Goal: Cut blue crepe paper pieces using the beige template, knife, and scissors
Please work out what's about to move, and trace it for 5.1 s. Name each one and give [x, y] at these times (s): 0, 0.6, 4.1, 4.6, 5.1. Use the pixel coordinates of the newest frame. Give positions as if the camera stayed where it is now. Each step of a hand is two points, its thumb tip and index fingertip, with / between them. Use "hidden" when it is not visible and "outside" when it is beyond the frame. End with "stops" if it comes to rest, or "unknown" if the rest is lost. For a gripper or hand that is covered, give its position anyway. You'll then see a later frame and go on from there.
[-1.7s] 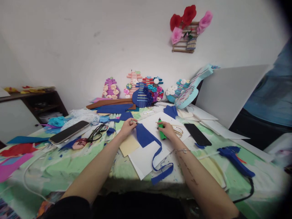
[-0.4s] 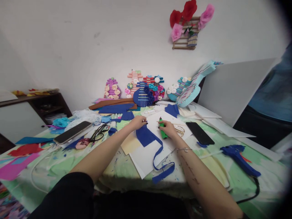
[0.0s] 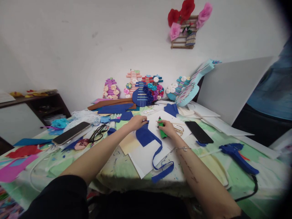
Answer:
right hand: [157, 125]/[158, 122] [157, 125]/[158, 122] [147, 132]/[152, 133] unknown

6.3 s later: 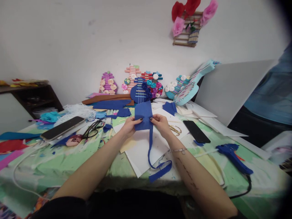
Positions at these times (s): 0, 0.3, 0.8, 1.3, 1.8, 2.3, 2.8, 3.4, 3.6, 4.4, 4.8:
blue crepe paper piece with long strip: [144, 116] [144, 114] [139, 111] [138, 109] [134, 107] [132, 104] [136, 109] [128, 105] [127, 105] [128, 107] [128, 107]
gold-handled scissors: [174, 129] [174, 129] [174, 129] [174, 129] [170, 128] [166, 116] [156, 119] [150, 137] [150, 137] [151, 134] [151, 133]
left hand: [145, 119]/[144, 118] [148, 123]/[147, 119] [146, 121]/[144, 117] [144, 118]/[141, 115] [140, 114]/[138, 112] [140, 114]/[136, 110] [144, 117]/[141, 112] [139, 113]/[134, 107] [138, 113]/[134, 108] stops

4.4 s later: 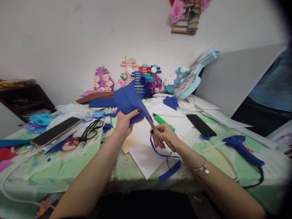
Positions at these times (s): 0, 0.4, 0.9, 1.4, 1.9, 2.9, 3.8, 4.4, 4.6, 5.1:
blue crepe paper piece with long strip: [129, 103] [129, 103] [128, 102] [130, 105] [130, 104] [128, 104] [128, 103] [132, 104] [132, 104] [135, 107]
right hand: [147, 132]/[155, 140] [148, 129]/[154, 139] [148, 128]/[148, 138] [148, 126]/[150, 137] [148, 127]/[152, 136] [146, 130]/[154, 137] [145, 131]/[154, 137] [148, 127]/[153, 137] [151, 125]/[153, 136] [151, 124]/[153, 135]

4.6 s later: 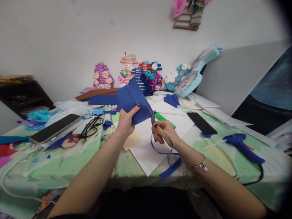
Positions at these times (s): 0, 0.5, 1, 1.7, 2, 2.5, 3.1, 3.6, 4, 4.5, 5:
blue crepe paper piece with long strip: [133, 101] [136, 104] [136, 104] [136, 104] [137, 106] [137, 107] [139, 108] [139, 108] [139, 110] [137, 112] [138, 114]
left hand: [142, 105]/[136, 97] [146, 107]/[140, 99] [146, 107]/[140, 100] [145, 107]/[139, 99] [141, 105]/[137, 100] [144, 107]/[139, 100] [147, 108]/[142, 102] [147, 108]/[141, 101] [144, 107]/[140, 103] [140, 104]/[135, 100] [144, 107]/[139, 101]

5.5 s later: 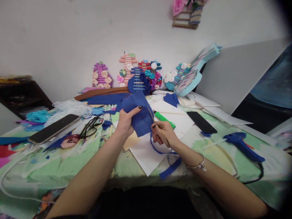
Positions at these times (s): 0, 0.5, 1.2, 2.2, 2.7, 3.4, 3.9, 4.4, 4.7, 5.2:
blue crepe paper piece with long strip: [138, 114] [138, 114] [138, 113] [140, 116] [140, 116] [140, 117] [141, 119] [142, 120] [142, 121] [137, 119]
left hand: [144, 107]/[139, 99] [143, 107]/[138, 100] [142, 106]/[137, 102] [145, 108]/[141, 103] [145, 108]/[141, 103] [142, 107]/[139, 105] [145, 109]/[142, 106] [145, 108]/[141, 107] [145, 107]/[141, 105] [140, 105]/[138, 106]
right hand: [150, 123]/[154, 135] [148, 125]/[154, 134] [151, 122]/[154, 134] [150, 123]/[153, 133] [148, 124]/[153, 134] [152, 123]/[154, 135] [151, 123]/[154, 134] [150, 123]/[154, 133] [153, 120]/[155, 133] [150, 132]/[151, 135]

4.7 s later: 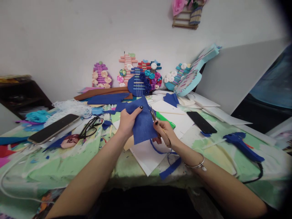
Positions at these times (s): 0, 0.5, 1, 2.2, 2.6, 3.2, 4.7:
blue crepe paper piece with long strip: [142, 120] [137, 119] [143, 120] [144, 123] [145, 123] [140, 120] [144, 133]
gold-handled scissors: [157, 125] [155, 126] [158, 128] [157, 125] [157, 125] [159, 125] [164, 120]
left hand: [145, 107]/[141, 105] [140, 105]/[138, 105] [143, 107]/[139, 106] [145, 108]/[141, 107] [145, 108]/[142, 108] [144, 108]/[140, 106] [153, 126]/[153, 123]
right hand: [154, 120]/[156, 133] [150, 132]/[151, 135] [150, 130]/[152, 135] [150, 128]/[153, 135] [150, 129]/[153, 136] [150, 125]/[155, 132] [156, 121]/[157, 124]

